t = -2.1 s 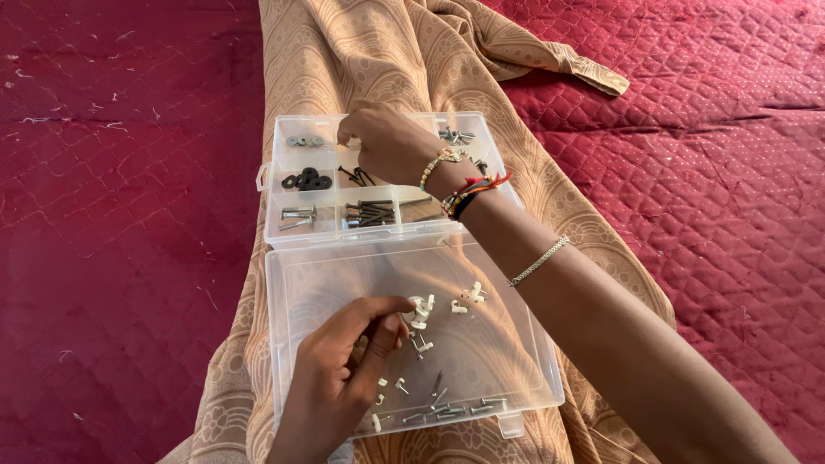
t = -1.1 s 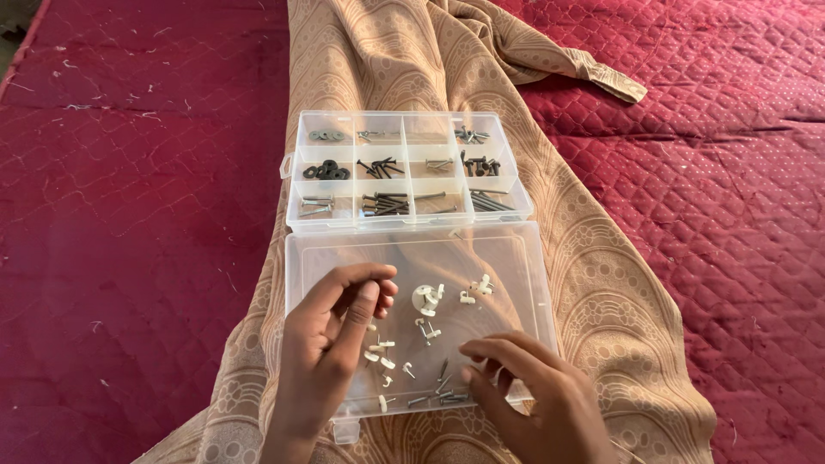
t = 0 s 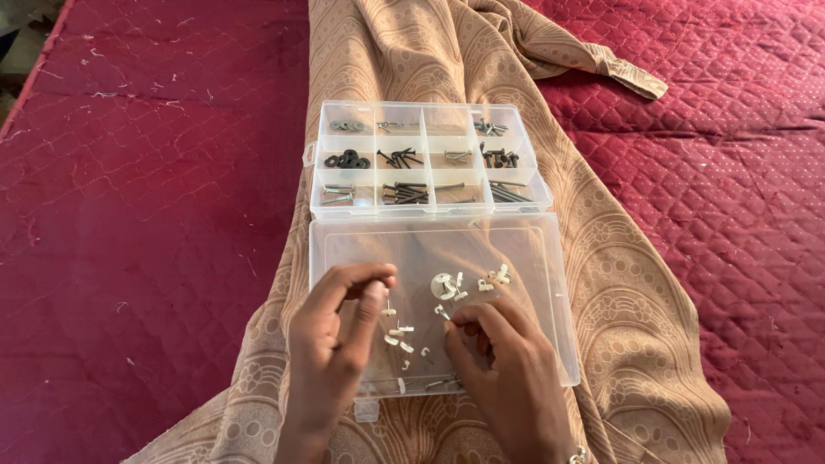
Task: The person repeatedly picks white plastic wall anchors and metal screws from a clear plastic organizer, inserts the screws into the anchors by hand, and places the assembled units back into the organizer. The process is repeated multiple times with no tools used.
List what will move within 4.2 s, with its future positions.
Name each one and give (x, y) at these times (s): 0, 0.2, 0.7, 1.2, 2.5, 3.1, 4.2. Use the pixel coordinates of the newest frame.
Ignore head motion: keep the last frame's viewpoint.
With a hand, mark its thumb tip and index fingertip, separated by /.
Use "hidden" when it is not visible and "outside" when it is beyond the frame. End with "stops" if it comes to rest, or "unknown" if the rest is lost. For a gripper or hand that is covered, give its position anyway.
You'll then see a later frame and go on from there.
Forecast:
short silver screw: (446, 316) (451, 312) (450, 327) (404, 289) (409, 291) (411, 291) (416, 297)
left hand: (378, 287)/(393, 274) (425, 316)/(433, 288) (437, 344)/(444, 321) (392, 301)/(399, 290) (404, 299)/(409, 286) (409, 302)/(412, 289) (419, 307)/(430, 294)
right hand: (447, 333)/(459, 321) (458, 335)/(461, 324) (458, 337)/(455, 326) (465, 360)/(462, 329) (454, 402)/(457, 383) (464, 372)/(465, 353) (480, 343)/(477, 324)

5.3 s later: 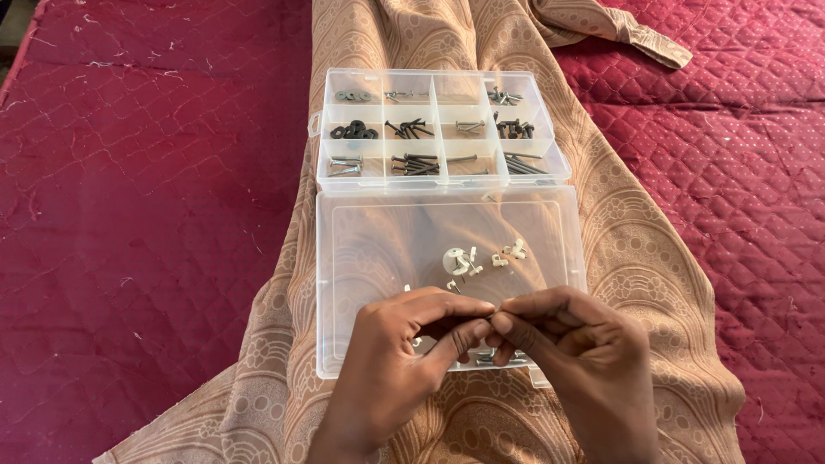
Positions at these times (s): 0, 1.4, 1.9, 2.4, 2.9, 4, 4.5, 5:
short silver screw: (489, 317) (482, 304) (486, 303) (499, 307) (538, 295) (529, 253) (511, 105) hidden
small dark metal screw: (496, 313) (490, 302) (490, 304) (499, 307) (531, 298) (531, 244) (513, 96) hidden
left hand: (483, 332)/(490, 310) (472, 309)/(471, 304) (468, 306)/(468, 303) (484, 308)/(498, 320) (464, 296)/(480, 309) (363, 263)/(334, 230) (360, 272)/(343, 250) (359, 263)/(343, 239)
right hand: (507, 328)/(505, 309) (503, 318)/(486, 302) (495, 324)/(486, 299) (502, 326)/(492, 302) (544, 304)/(520, 301) (539, 268)/(528, 248) (526, 110)/(517, 100) (547, 93)/(540, 78)

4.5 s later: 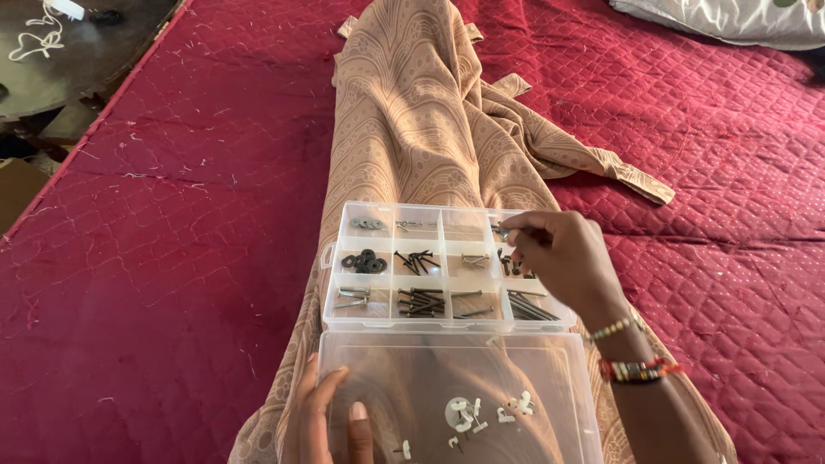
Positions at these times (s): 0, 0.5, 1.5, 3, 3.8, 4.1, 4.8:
clear plastic organizer box: (451, 352) (451, 352) (448, 347) (437, 383) stops
left hand: (353, 399)/(336, 372) (352, 395)/(338, 365) (346, 390)/(340, 357) (343, 445)/(343, 400) (344, 445)/(346, 404) (343, 445)/(345, 404) (341, 447)/(348, 411)
right hand: (518, 238)/(509, 227) (537, 224)/(530, 209) (585, 428)/(584, 386) outside outside outside outside

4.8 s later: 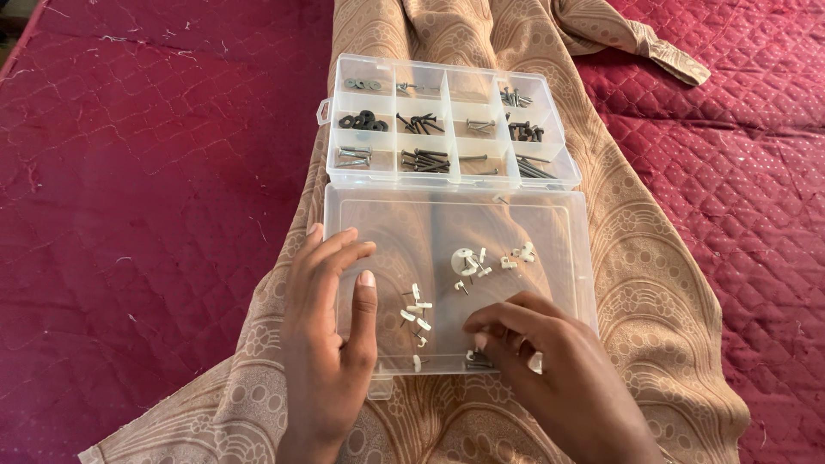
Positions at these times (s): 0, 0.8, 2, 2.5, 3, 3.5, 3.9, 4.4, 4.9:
flat-headed silver screw: hidden hidden (502, 316) (501, 307) (501, 297) (476, 281) (483, 299) (488, 313) (491, 316)
thin metal nail: hidden hidden hidden hidden hidden (516, 313) (508, 309) (494, 314) (485, 317)
left hand: (363, 276)/(368, 253) (366, 275)/(373, 255) (396, 269)/(404, 248) (438, 275)/(445, 255) (495, 322)/(506, 285) (468, 298)/(458, 291) (475, 315)/(482, 289) (477, 325)/(486, 304) (487, 330)/(492, 308)
right hand: (477, 338)/(473, 328) (481, 338)/(485, 325) (489, 326)/(483, 301) (483, 319)/(478, 293) (521, 320)/(515, 291) (530, 331)/(536, 303) (510, 325)/(510, 311) (502, 337)/(500, 307) (507, 332)/(508, 313)

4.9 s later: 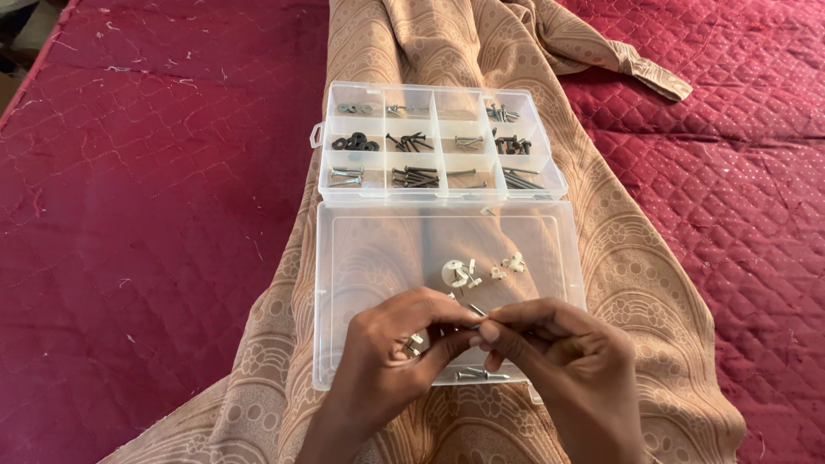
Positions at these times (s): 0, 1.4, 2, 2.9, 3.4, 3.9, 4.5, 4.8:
flat-headed silver screw: (476, 326) (515, 291) (497, 301) (532, 293) (515, 292) (529, 290) (533, 289) (523, 290)
thin metal nail: (470, 327) (455, 294) (461, 295) (452, 296) (427, 279) (453, 291) (425, 278) (427, 277)
left hand: (472, 340)/(476, 319) (449, 302)/(458, 289) (458, 303)/(461, 291) (445, 294)/(451, 290) (422, 283)/(439, 280) (448, 299)/(441, 289) (426, 283)/(442, 290) (427, 284)/(441, 289)
right hand: (492, 342)/(494, 324) (531, 303)/(513, 282) (504, 321)/(496, 291) (555, 290)/(524, 314) (517, 305)/(511, 297) (545, 295)/(519, 313) (545, 297)/(517, 308) (526, 302)/(520, 294)

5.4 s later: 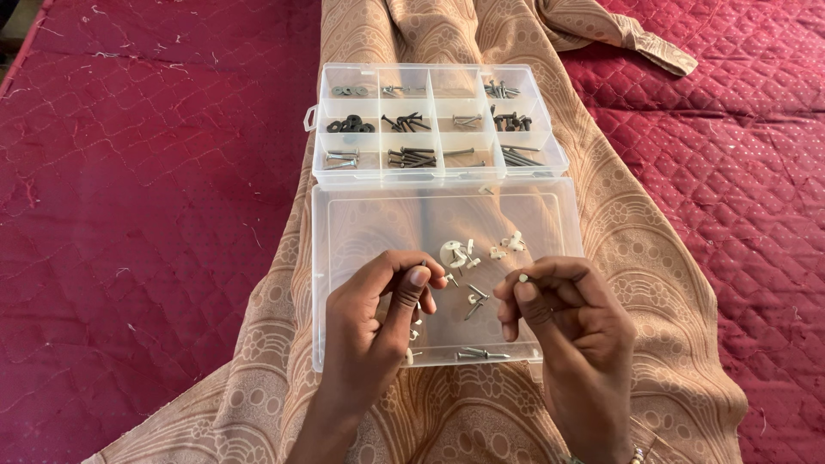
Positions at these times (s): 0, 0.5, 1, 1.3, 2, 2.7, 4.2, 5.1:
thin metal nail: (424, 264) (419, 260) (403, 252) (398, 249) (375, 256) (411, 264) (442, 282) (469, 251)
left hand: (425, 272)/(439, 274) (420, 267)/(434, 270) (408, 261)/(424, 265) (400, 257)/(419, 261) (377, 266)/(399, 273) (408, 271)/(414, 267) (435, 287)/(434, 275) (418, 272)/(429, 266)
right hand: (526, 287)/(522, 281) (537, 279)/(522, 279) (502, 56)/(504, 62) (489, 84)/(499, 84) (518, 83)/(521, 85) (509, 95)/(510, 80) (457, 304)/(447, 276) (476, 261)/(473, 263)

